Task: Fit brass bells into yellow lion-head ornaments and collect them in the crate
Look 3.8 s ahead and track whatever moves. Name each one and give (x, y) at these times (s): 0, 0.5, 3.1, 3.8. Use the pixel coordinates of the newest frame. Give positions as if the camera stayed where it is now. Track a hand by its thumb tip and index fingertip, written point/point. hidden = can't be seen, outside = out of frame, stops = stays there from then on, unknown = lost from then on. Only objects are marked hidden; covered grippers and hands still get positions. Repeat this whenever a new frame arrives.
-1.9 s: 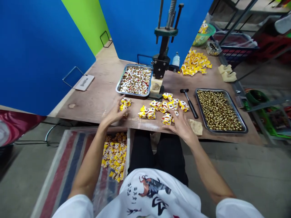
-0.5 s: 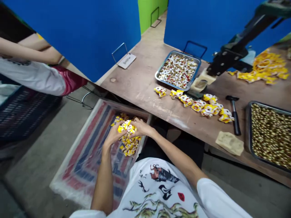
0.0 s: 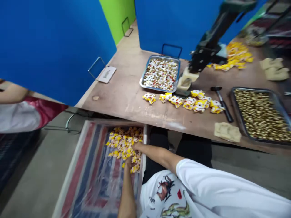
second handful of yellow lion-head ornaments: (187, 102) (179, 101) hidden hidden
small handful of yellow lion-head ornaments: (216, 107) hidden (196, 97) (131, 149)
left hand: (139, 146)/(137, 145) (166, 109)/(162, 91) (140, 143)/(134, 139) (145, 176)/(142, 164)

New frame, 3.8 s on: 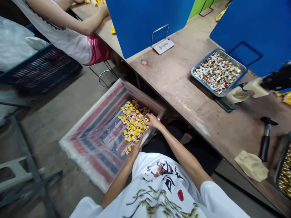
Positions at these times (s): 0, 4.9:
left hand: (142, 147)/(143, 138) (220, 110)/(221, 95)
right hand: (145, 123)/(145, 118) outside

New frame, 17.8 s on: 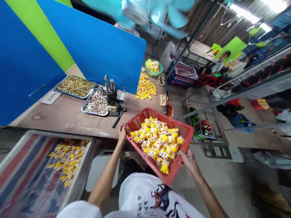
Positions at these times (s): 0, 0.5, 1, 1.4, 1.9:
red plastic basket: (158, 144) (153, 121) (149, 105) (150, 103) (147, 100)
heap of yellow lion-head ornaments: (157, 140) (149, 116) (140, 109) (136, 111) (131, 112)
right hand: (178, 151)/(179, 147) (168, 112)/(169, 115) (155, 96)/(159, 83) (157, 90)/(157, 77) (141, 79)/(145, 73)

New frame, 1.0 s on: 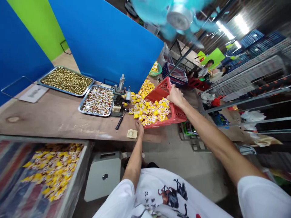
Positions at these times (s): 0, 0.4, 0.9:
heap of yellow lion-head ornaments: (150, 110) (146, 112) (141, 112)
left hand: (141, 120)/(139, 119) (141, 132)/(139, 124) (140, 133)/(131, 124)
right hand: (170, 98)/(174, 86) (171, 93)/(172, 80) (159, 81)/(162, 76)

